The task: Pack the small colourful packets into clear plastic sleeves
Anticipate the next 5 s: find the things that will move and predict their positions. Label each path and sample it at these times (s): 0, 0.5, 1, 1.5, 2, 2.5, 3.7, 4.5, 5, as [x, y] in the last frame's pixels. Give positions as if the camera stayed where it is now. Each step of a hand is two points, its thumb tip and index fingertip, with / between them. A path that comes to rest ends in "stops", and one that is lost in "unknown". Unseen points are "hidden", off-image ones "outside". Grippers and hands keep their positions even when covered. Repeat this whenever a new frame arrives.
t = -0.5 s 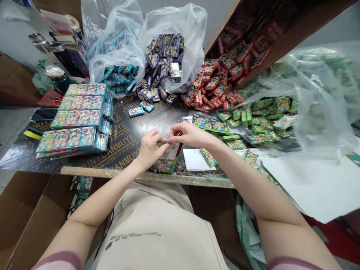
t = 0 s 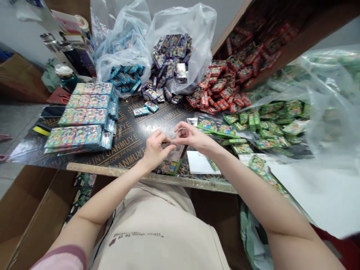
filled clear plastic sleeve: [173, 159] [147, 153] [149, 154] [144, 137] [142, 118] [143, 117] [139, 112] stops
handful of blue packets: hidden hidden hidden hidden hidden [135, 83] [172, 110] stops
left hand: [177, 145]/[172, 143] [130, 162]/[134, 151] [150, 158]/[156, 154] [151, 154]/[152, 139] [149, 126]/[150, 118] [152, 126]/[150, 116] [146, 121]/[143, 113] [142, 89]/[131, 79] [139, 84]/[135, 78]
right hand: [175, 142]/[178, 134] [195, 127]/[190, 127] [179, 145]/[178, 143] [140, 115]/[138, 109] [151, 108]/[148, 98] [126, 90]/[124, 76] [202, 127]/[195, 113] [232, 168]/[254, 158] [243, 162]/[249, 155]

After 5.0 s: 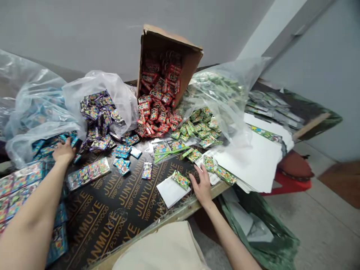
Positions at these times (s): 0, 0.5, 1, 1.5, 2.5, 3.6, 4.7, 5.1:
clear plastic sleeve with printed card: [169, 148] [163, 147] [129, 173] [122, 197] [120, 213] [128, 206] [132, 217] [131, 219]
handful of blue packets: [69, 142] [79, 142] [117, 157] stops
left hand: [77, 144]/[70, 139] [86, 147]/[80, 142] [142, 185]/[127, 160] [120, 211]/[128, 187] [115, 219]/[128, 200] [124, 204]/[120, 217] [119, 204]/[125, 200] [123, 207]/[123, 203]
right hand: [192, 175]/[194, 166] [174, 150]/[171, 148] [138, 173]/[129, 172] [119, 200]/[127, 194] [120, 209]/[126, 198] [129, 209]/[129, 196] [134, 193]/[132, 192] [132, 197]/[132, 193]

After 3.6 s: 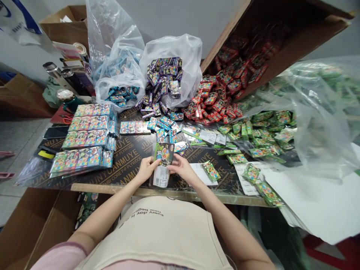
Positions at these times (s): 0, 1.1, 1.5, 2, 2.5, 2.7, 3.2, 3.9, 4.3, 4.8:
clear plastic sleeve with printed card: [163, 164] [168, 171] [168, 171] [169, 173] [157, 161] [152, 171] [134, 171] [136, 171] [136, 166] [140, 163]
blue packet: hidden hidden hidden hidden [161, 150] [161, 150] [161, 151] [165, 159] [160, 165] hidden
left hand: [162, 160]/[154, 167] [164, 155]/[167, 156] [168, 159]/[168, 156] [164, 159]/[165, 161] [139, 148]/[139, 150] [144, 165]/[141, 153] [161, 169]/[156, 156] [152, 183]/[155, 157] [148, 175]/[151, 149] [150, 173]/[153, 148]
right hand: [166, 164]/[166, 157] [181, 152]/[178, 152] [176, 156]/[176, 153] [176, 161]/[173, 159] [170, 170]/[171, 155] [165, 165]/[162, 160] [159, 158]/[158, 141] [167, 169]/[163, 151] [163, 175]/[159, 158] [159, 144]/[157, 135]

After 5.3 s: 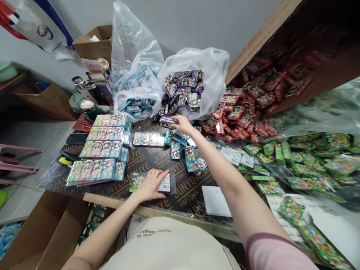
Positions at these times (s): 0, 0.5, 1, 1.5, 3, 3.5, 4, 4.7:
clear plastic sleeve with printed card: [151, 181] [152, 184] [152, 184] [152, 185] [157, 184] [156, 182] [159, 182] [164, 177]
purple packet: [168, 121] [182, 153] [179, 174] [183, 184] hidden hidden hidden hidden
left hand: [165, 197]/[169, 171] [180, 154]/[176, 153] [181, 163]/[174, 153] [160, 197]/[167, 171] [164, 195]/[179, 181] [170, 190]/[174, 162] [172, 190]/[173, 161] [179, 186]/[181, 159]
right hand: [171, 126]/[170, 122] [183, 157]/[187, 137] [181, 185]/[184, 166] [183, 193]/[182, 173] [208, 129]/[202, 126] [193, 163]/[191, 149] [192, 160]/[191, 146] [191, 162]/[185, 144]

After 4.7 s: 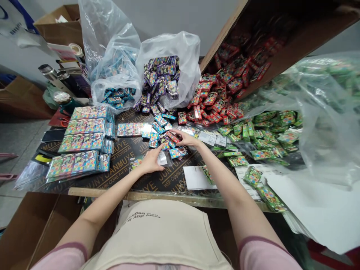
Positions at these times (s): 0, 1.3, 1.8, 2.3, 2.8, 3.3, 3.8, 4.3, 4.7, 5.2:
clear plastic sleeve with printed card: [148, 161] [148, 166] [149, 167] [153, 165] [146, 168] [155, 169] [146, 169] [145, 169] [145, 169] [147, 174]
red packet: [173, 137] [169, 168] [170, 168] hidden hidden hidden hidden hidden hidden hidden
green packet: [253, 176] [253, 176] [253, 176] [253, 176] [256, 177] [183, 162] [174, 167] [169, 170] [170, 169] [168, 178]
left hand: [163, 168]/[164, 144] [162, 177]/[166, 150] [159, 178]/[164, 150] [162, 173]/[159, 144] [159, 172]/[161, 163] [166, 179]/[163, 147] [161, 178]/[160, 149] [158, 180]/[164, 153] [160, 178]/[164, 152] [158, 186]/[161, 157]
right hand: [174, 146]/[168, 131] [162, 183]/[162, 153] [170, 178]/[165, 158] [164, 177]/[163, 158] [249, 182]/[257, 163] [181, 174]/[183, 148] [173, 172]/[168, 151] [171, 178]/[162, 159] [170, 174]/[161, 159] [168, 183]/[159, 167]

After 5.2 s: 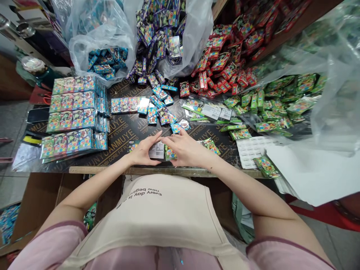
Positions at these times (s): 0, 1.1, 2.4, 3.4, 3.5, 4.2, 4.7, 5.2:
clear plastic sleeve with printed card: [147, 150] [160, 133] [165, 151] [165, 152] [165, 152] [165, 152] [157, 146] [151, 143]
green packet: [211, 148] [211, 148] [211, 148] [211, 148] [211, 148] [211, 148] [204, 148] [198, 147]
white sticker sheet: [200, 154] [200, 154] [200, 154] [198, 154] [195, 150] stops
left hand: [160, 162]/[162, 132] [169, 138]/[145, 111] [164, 136]/[160, 138] [168, 137]/[170, 137] [168, 137]/[168, 138] [164, 138]/[162, 140] [151, 130]/[153, 128] [191, 138]/[196, 139]
right hand: [170, 158]/[160, 143] [177, 128]/[182, 113] [173, 135]/[172, 136] [199, 141]/[198, 143] [201, 140]/[199, 142] [166, 135]/[167, 123] [195, 130]/[202, 122] [200, 148]/[205, 136]

